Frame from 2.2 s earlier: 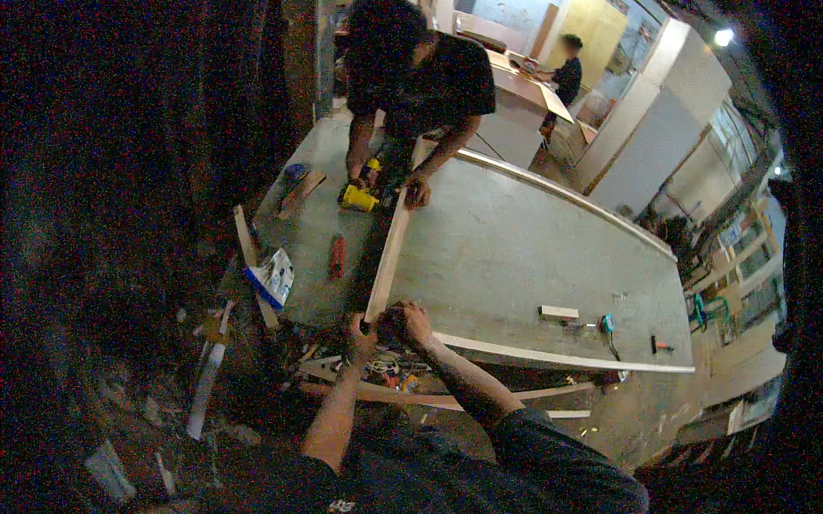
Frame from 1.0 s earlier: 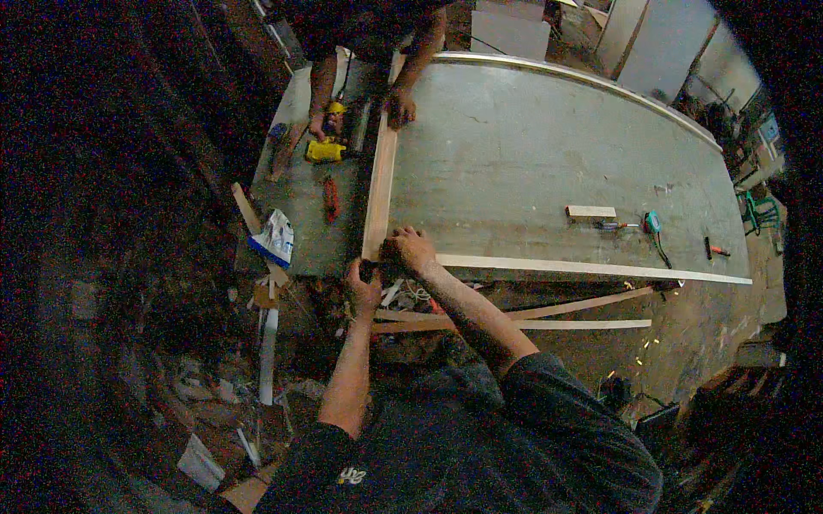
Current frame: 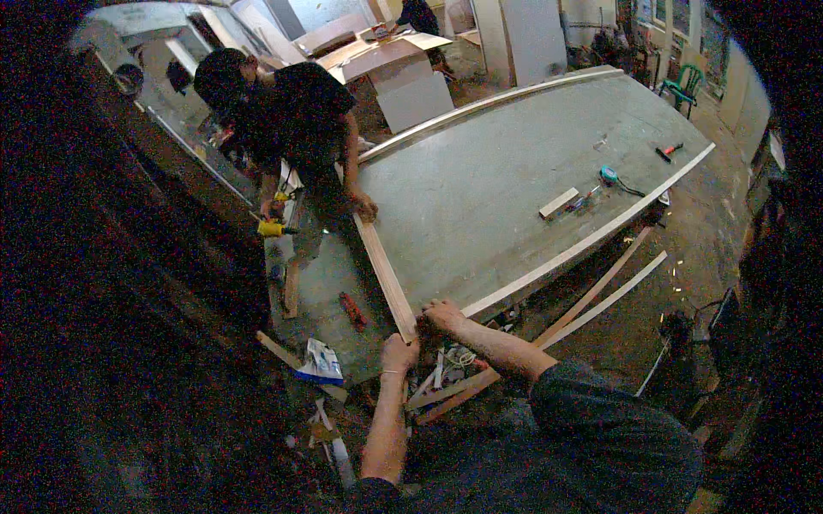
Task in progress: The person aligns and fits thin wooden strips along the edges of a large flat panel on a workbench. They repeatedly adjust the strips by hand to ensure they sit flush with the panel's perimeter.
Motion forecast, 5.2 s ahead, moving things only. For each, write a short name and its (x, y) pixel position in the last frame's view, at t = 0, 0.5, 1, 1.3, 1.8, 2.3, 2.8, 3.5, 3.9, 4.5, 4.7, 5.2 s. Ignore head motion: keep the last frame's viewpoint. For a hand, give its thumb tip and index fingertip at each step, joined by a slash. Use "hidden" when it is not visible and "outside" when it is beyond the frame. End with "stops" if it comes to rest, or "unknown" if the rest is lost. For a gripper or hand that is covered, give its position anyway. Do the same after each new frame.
short wide wooden strip: (381, 263) (374, 249) (372, 249) (370, 246) (371, 247) (377, 244) (384, 251) (384, 256) (376, 252) (387, 254) (390, 254) (383, 270)
long thin wooden strip: (592, 240) (596, 239) (595, 237) (595, 240) (589, 244) (591, 239) (577, 251) (566, 248) (595, 240) (592, 244) (587, 247) (575, 253)
right hand: (430, 322)/(422, 318) (429, 323)/(421, 319) (427, 328)/(417, 324) (426, 327)/(415, 326) (427, 328)/(417, 327) (429, 321)/(417, 319) (427, 321)/(416, 312) (426, 318)/(413, 309) (433, 320)/(409, 307) (435, 314)/(421, 307) (436, 313)/(420, 308) (429, 319)/(413, 318)

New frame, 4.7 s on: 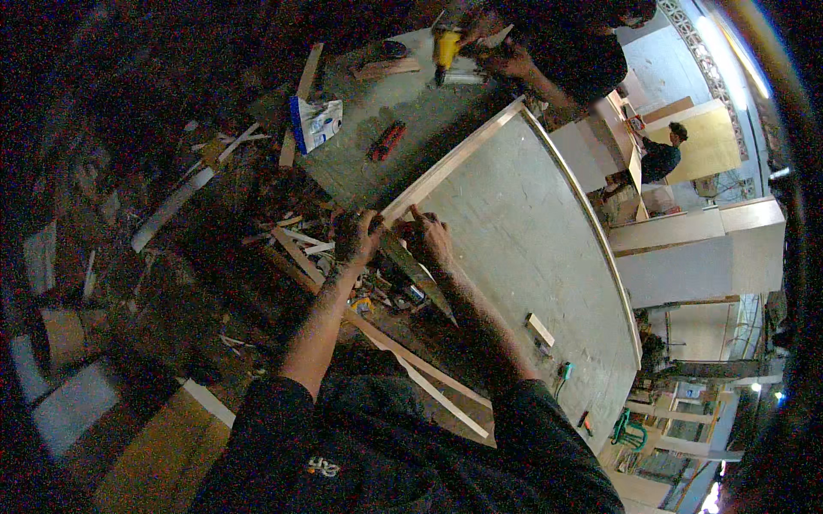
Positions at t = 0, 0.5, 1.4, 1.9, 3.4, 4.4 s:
long thin wooden strip: (520, 374) (507, 362) (491, 353) (491, 348) (499, 348) hidden
left hand: (380, 229)/(367, 210) (383, 225)/(356, 201) (350, 213)/(347, 205) (357, 211)/(352, 209) (359, 211)/(357, 213) (393, 267)/(394, 266)
right hand: (408, 234)/(408, 215) (399, 228)/(395, 210) (396, 229)/(393, 210) (397, 230)/(396, 213) (401, 230)/(398, 223) (392, 219)/(393, 213)

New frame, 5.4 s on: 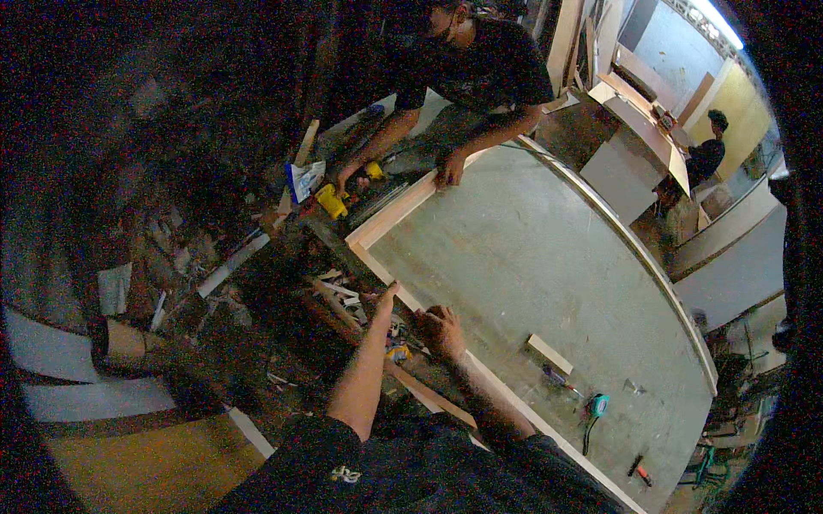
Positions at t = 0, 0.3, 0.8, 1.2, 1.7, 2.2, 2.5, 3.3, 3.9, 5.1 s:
short wide wooden strip: (413, 197) (413, 197) (411, 202) (412, 202) (415, 192) (413, 199) (413, 199) (424, 192) (379, 199) (402, 201)
long thin wooden strip: (499, 387) (497, 388) (488, 389) (488, 390) (496, 392) (497, 363) (508, 364) (516, 393) (514, 397) (530, 382)
left hand: (380, 278)/(385, 276) (362, 276)/(352, 264) (337, 252)/(346, 240) (339, 251)/(345, 244) (358, 275)/(349, 247) (330, 435)/(325, 432) (326, 461)/(322, 459) (364, 262)/(363, 246) (313, 255)/(310, 244) (361, 265)/(356, 247)
right hand: (426, 329)/(422, 313) (422, 334)/(421, 313) (420, 329)/(417, 314) (419, 330)/(414, 311) (417, 322)/(418, 307) (426, 324)/(428, 309) (435, 315)/(437, 305) (440, 327)/(442, 317) (402, 321)/(393, 304) (359, 484)/(360, 486)

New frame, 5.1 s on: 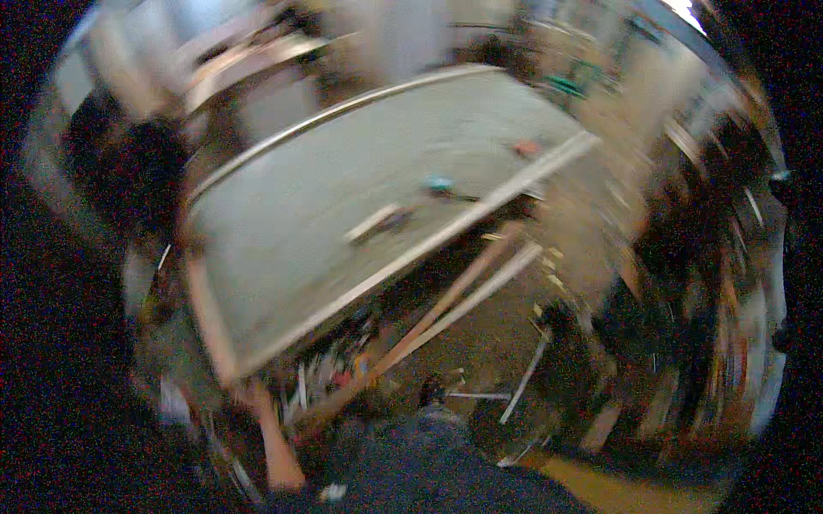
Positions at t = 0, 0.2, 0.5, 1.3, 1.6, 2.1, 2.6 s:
short wide wooden strip: (206, 312) (211, 289) (210, 282) (209, 268) (208, 267) (214, 266) (214, 262)
long thin wooden strip: (418, 251) (418, 251) (418, 251) (432, 259) (433, 253) (439, 250) (432, 253)
left hand: (252, 372)/(235, 371) (251, 353)/(237, 352) (227, 359)/(209, 353) (249, 361)/(229, 348) (251, 359)/(229, 345) (249, 346)/(238, 349) (252, 345)/(241, 345)
right hand: (481, 430)/(485, 429) (479, 409)/(481, 409) (455, 324)/(455, 317) (343, 303)/(341, 300) (345, 302)/(341, 297) (351, 295)/(346, 293) (345, 302)/(341, 293)

